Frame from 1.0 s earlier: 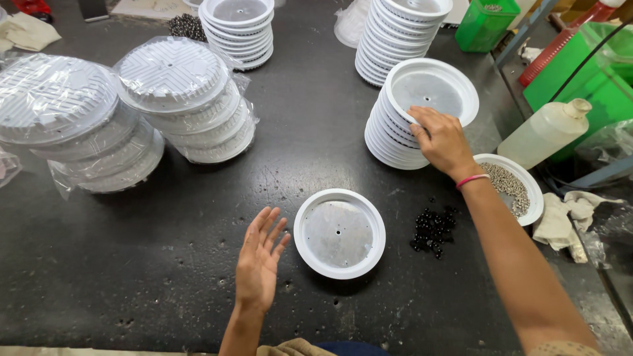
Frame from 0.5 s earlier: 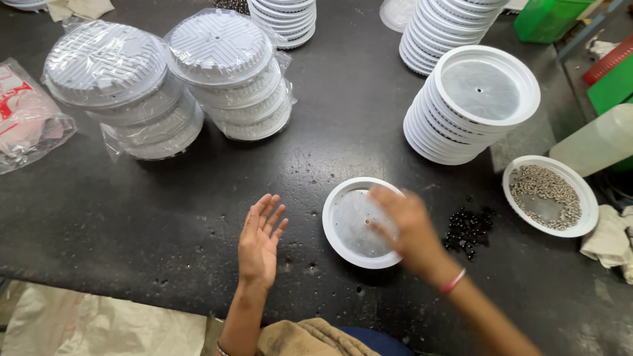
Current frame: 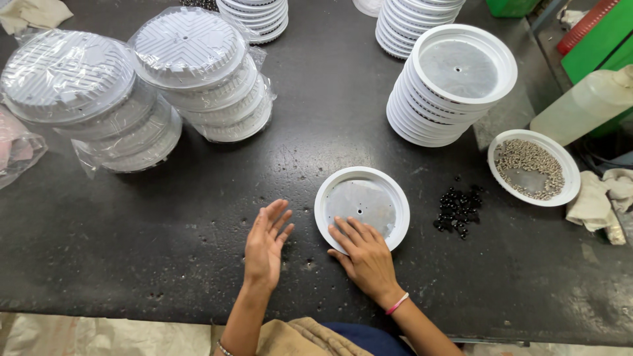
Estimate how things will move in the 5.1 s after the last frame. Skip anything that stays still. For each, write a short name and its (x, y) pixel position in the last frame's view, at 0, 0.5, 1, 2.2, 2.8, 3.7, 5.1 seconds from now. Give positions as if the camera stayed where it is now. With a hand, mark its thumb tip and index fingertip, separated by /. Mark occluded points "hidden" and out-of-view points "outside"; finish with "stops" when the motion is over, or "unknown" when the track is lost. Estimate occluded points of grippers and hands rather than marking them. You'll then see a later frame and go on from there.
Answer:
white round ribbed lamp housing: (361, 210) (363, 198) (332, 233) (337, 234) stops
left hand: (261, 212)/(279, 201) (266, 197)/(294, 193) (277, 205)/(304, 207) (282, 207)/(306, 208) (288, 205)/(315, 205) (292, 204)/(320, 203) (302, 210)/(317, 206)
right hand: (332, 254)/(332, 226) (412, 209)/(390, 198) (442, 205)/(447, 193) (439, 220)/(442, 212) (414, 216)/(419, 216) (350, 230)/(351, 226) (351, 242)/(344, 231)

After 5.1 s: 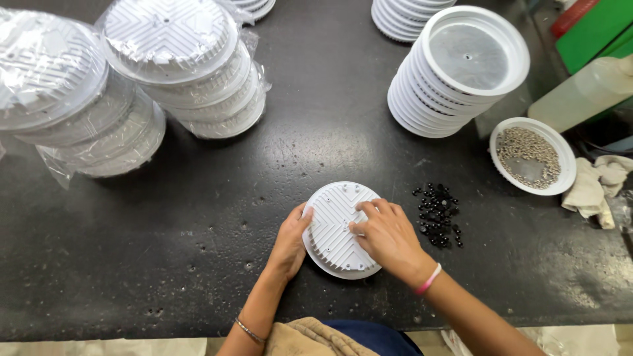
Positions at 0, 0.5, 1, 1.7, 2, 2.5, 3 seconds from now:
white round ribbed lamp housing: (345, 228) (353, 234) (383, 203) (487, 42) (493, 45) (459, 56) hidden
left hand: (306, 209)/(319, 203) (314, 230)/(312, 205) (319, 207)/(306, 164) (242, 247)/(233, 224) (251, 240)/(244, 219) (241, 242)/(231, 221) outside
right hand: (359, 241)/(351, 229) (410, 220)/(394, 212) (437, 231)/(434, 218) (488, 86)/(479, 73) (479, 101)/(477, 72) (309, 166)/(300, 153) (146, 111)/(148, 96)

